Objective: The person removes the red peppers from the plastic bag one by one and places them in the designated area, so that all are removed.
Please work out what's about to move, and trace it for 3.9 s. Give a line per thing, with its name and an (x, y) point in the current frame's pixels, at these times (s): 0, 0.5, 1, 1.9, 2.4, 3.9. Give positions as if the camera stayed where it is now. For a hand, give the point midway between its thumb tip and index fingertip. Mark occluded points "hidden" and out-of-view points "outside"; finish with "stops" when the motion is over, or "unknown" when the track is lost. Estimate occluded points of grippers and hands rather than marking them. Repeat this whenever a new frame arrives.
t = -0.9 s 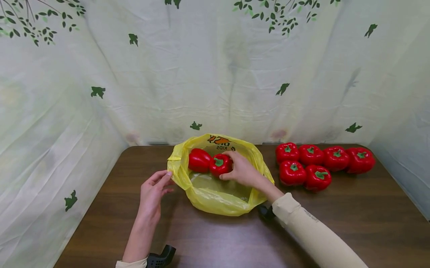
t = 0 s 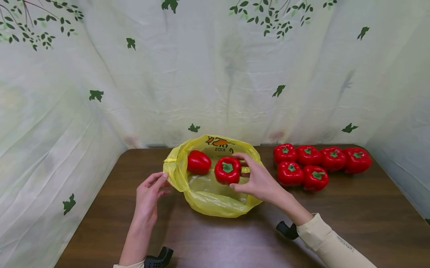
red bell pepper: (228, 171) (249, 172) (275, 173) (335, 175) (352, 179) (341, 180)
right hand: (225, 171) (246, 173) (272, 173) (332, 177) (350, 180) (340, 178)

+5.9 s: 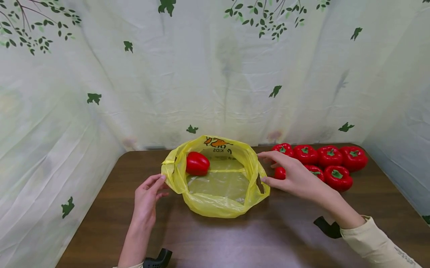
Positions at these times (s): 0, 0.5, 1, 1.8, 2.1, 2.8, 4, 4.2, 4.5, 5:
red bell pepper: (198, 164) (198, 164) (198, 164) (197, 163) (197, 163) (200, 169) (206, 165) (209, 165) (217, 166) (237, 169)
right hand: (253, 169) (226, 164) (207, 161) (193, 161) (192, 162) (197, 166) (198, 162) (203, 163) (213, 164) (234, 168)

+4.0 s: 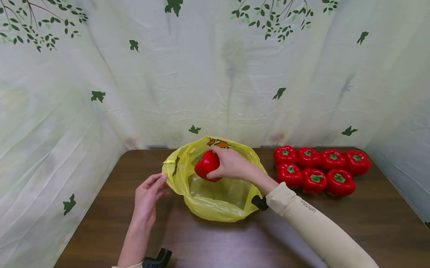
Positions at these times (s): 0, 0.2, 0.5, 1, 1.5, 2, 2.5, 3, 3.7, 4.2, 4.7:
red bell pepper: (208, 166) (212, 166) (220, 167) (240, 171) (267, 173) (298, 175) (337, 175) (369, 175) (376, 183) (369, 182) (368, 181)
right hand: (201, 163) (206, 163) (216, 164) (237, 169) (267, 174) (299, 176) (335, 175) (369, 178) (374, 184) (366, 183) (365, 181)

